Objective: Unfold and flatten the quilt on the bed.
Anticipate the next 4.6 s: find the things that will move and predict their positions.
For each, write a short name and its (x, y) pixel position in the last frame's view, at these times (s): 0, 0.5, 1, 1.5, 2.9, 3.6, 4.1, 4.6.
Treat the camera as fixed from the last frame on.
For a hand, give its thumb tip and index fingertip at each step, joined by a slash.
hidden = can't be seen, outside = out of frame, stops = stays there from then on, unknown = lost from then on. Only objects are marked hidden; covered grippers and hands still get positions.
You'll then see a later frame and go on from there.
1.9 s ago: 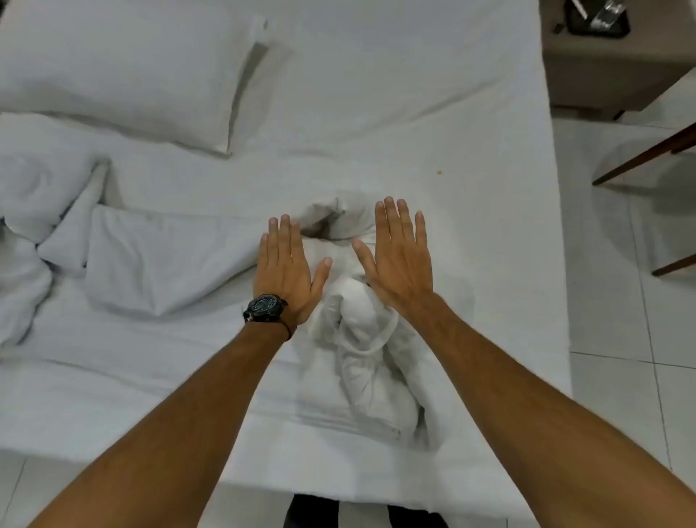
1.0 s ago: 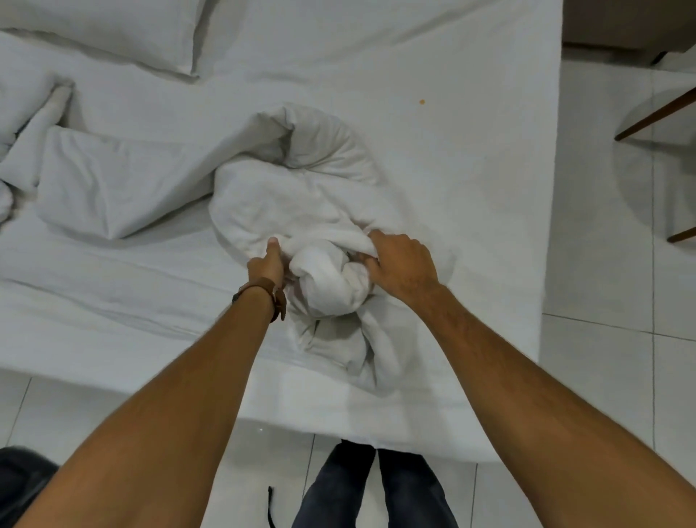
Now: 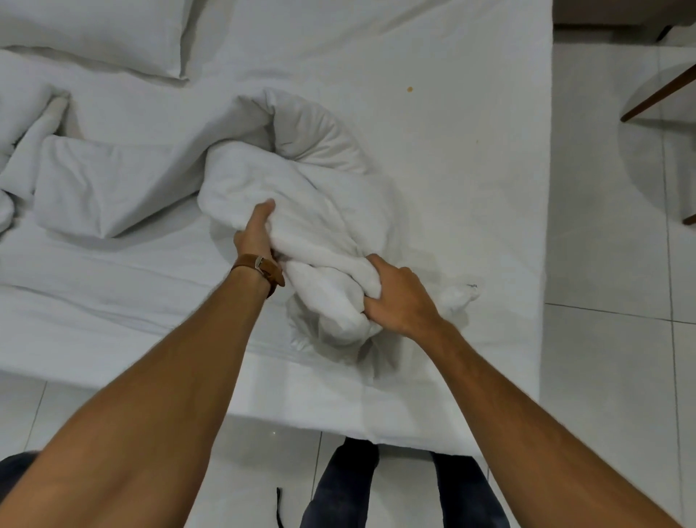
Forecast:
white quilt: (256, 191) (344, 188) (471, 185) (476, 181) (382, 184) (277, 203) (233, 219) (221, 220)
left hand: (279, 197)/(269, 210) (435, 143)/(408, 142) (604, 167)/(587, 154) (581, 175)/(571, 165) (492, 195)/(480, 164) (259, 175)/(248, 159) (222, 191)/(221, 186) (158, 185)/(166, 173)
right hand: (360, 297)/(363, 273) (485, 291)/(491, 285) (568, 338)/(574, 318) (547, 336)/(564, 312) (466, 305)/(481, 286) (301, 202)/(329, 182) (302, 200)/(330, 180) (147, 225)/(168, 204)

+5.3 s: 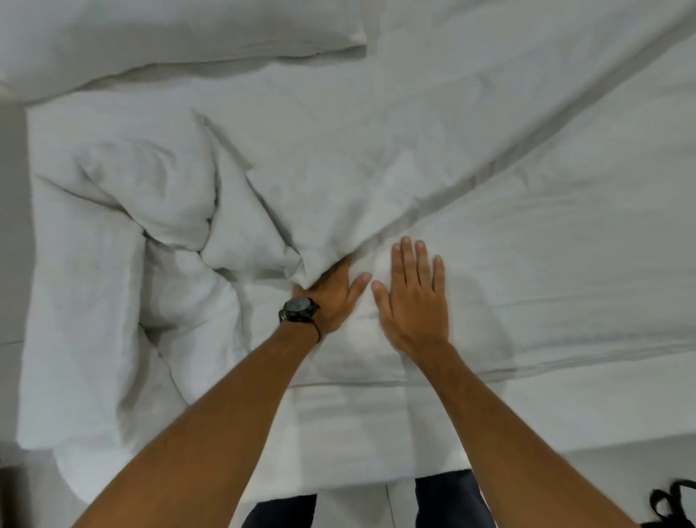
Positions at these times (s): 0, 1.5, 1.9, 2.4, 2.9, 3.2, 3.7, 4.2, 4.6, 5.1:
white quilt: (424, 223) (197, 307) (207, 295) (185, 306) (72, 299) (67, 313) (84, 291) (71, 255) (88, 228) (82, 228)
left hand: (367, 273)/(349, 247) (107, 307)/(136, 292) (124, 249)/(149, 231) (128, 222)/(163, 207) (50, 270)/(72, 235) (60, 267)/(56, 224) (39, 239)/(54, 219) outside outside outside/(6, 202)
right hand: (382, 282)/(406, 247) (85, 321)/(136, 313) (84, 332)/(142, 331) (65, 345)/(75, 345) outside outside outside outside/(2, 306) outside/(29, 312) (40, 328)/(71, 341)

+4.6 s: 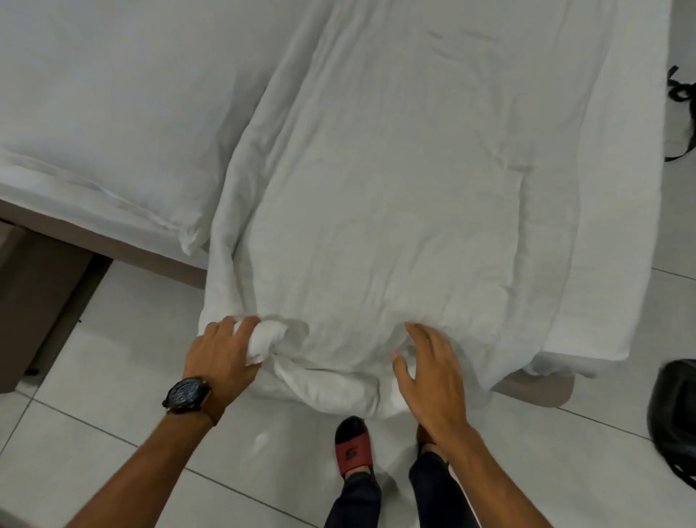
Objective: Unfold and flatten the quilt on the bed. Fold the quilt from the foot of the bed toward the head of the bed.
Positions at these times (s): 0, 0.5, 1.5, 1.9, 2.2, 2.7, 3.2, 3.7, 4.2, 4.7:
white quilt: (408, 163) (413, 154) (444, 142) (441, 175) (437, 203) (395, 248) (391, 273) (389, 259) (411, 251) (437, 198)
left hand: (261, 366)/(256, 330) (310, 308)/(293, 292) (239, 210)/(232, 226) (324, 263)/(297, 235) (367, 304)/(340, 273) (315, 327)/(327, 333) (306, 320)/(326, 315) (299, 352)/(311, 350) (263, 396)/(275, 382) (258, 318)/(264, 300)
right hand: (399, 355)/(410, 326) (435, 315)/(464, 289) (609, 293)/(627, 292) (523, 318)/(555, 299) (478, 334)/(514, 317) (438, 365)/(451, 366) (450, 372)/(427, 358) (442, 380)/(427, 367) (461, 464)/(449, 446) (569, 455)/(564, 427)

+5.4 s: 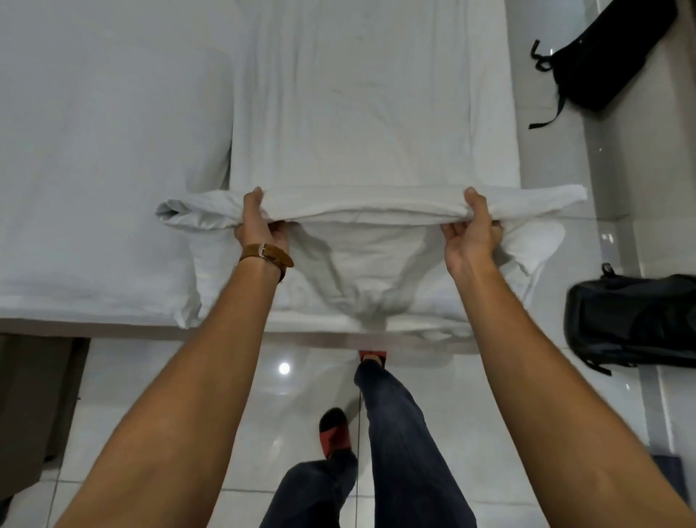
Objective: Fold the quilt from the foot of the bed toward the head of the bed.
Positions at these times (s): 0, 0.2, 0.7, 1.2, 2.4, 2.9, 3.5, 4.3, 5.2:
white quilt: (359, 158) (363, 118) (360, 125) (361, 143) (362, 116) (370, 187) (366, 190) (379, 74) (367, 100)
left hand: (268, 191)/(262, 198) (278, 124)/(268, 138) (330, 143)/(315, 132) (334, 262)/(327, 237) (252, 259)/(291, 234) (256, 350)/(297, 315) (232, 331)/(270, 311) (283, 61)/(290, 63) (320, 198)/(311, 165)
right hand: (458, 194)/(469, 197) (448, 126)/(459, 129) (390, 142)/(403, 130) (376, 250)/(388, 229) (461, 277)/(435, 253) (496, 357)/(467, 322) (508, 357)/(490, 323) (479, 76)/(470, 75) (404, 179)/(418, 152)

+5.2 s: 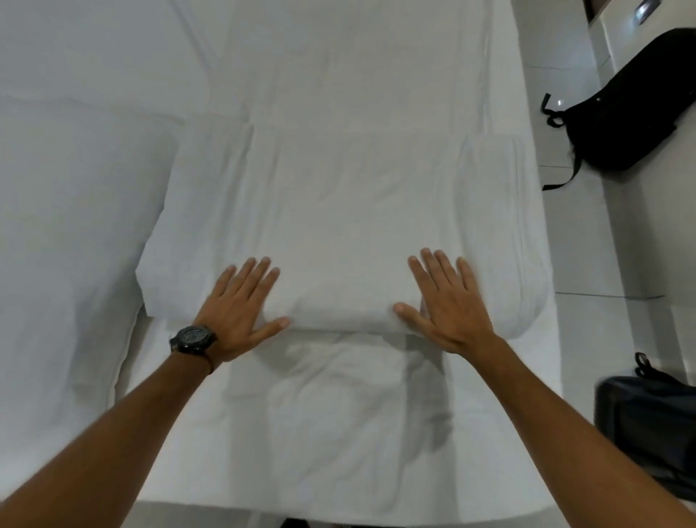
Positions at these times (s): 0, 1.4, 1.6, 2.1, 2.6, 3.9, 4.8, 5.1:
white quilt: (348, 191) (339, 360) (333, 450) outside (352, 348) (346, 246) stops
left hand: (280, 320)/(271, 271) outside/(220, 467) outside outside (141, 358)/(140, 325) (268, 365)/(259, 305) (301, 402)/(307, 323) (245, 366)/(255, 309)
right hand: (398, 302)/(418, 258) outside/(476, 495) outside outside (627, 420)/(593, 384) (399, 359)/(424, 304) (372, 396)/(385, 325) (429, 379)/(447, 316)

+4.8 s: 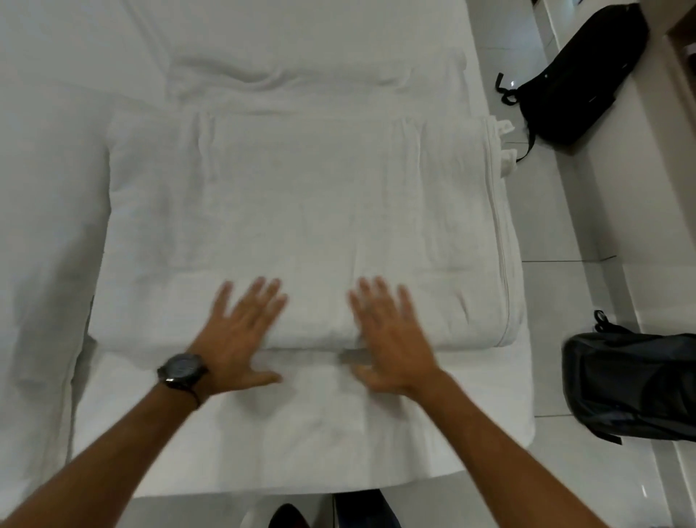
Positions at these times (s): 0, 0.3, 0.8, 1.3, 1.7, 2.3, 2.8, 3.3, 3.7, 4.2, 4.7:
white quilt: (304, 212) (309, 216) (310, 246) (309, 481) outside (328, 297) (318, 232) (312, 233) (316, 233) (318, 235) (319, 244)
left hand: (278, 377)/(278, 297) (216, 348)/(222, 288) (119, 395)/(169, 334) outside outside (99, 223)/(96, 225) (282, 217)/(269, 175) (319, 250)/(309, 213) (323, 177)/(306, 146) (304, 249)/(290, 209) (202, 291)/(167, 267)
right hand: (349, 363)/(358, 292) (405, 343)/(418, 278) (451, 374)/(446, 336) outside outside (504, 228)/(501, 222) (373, 202)/(388, 171) (335, 249)/(345, 211) (347, 268)/(366, 228) (367, 212)/(390, 176) (396, 240)/(423, 204)

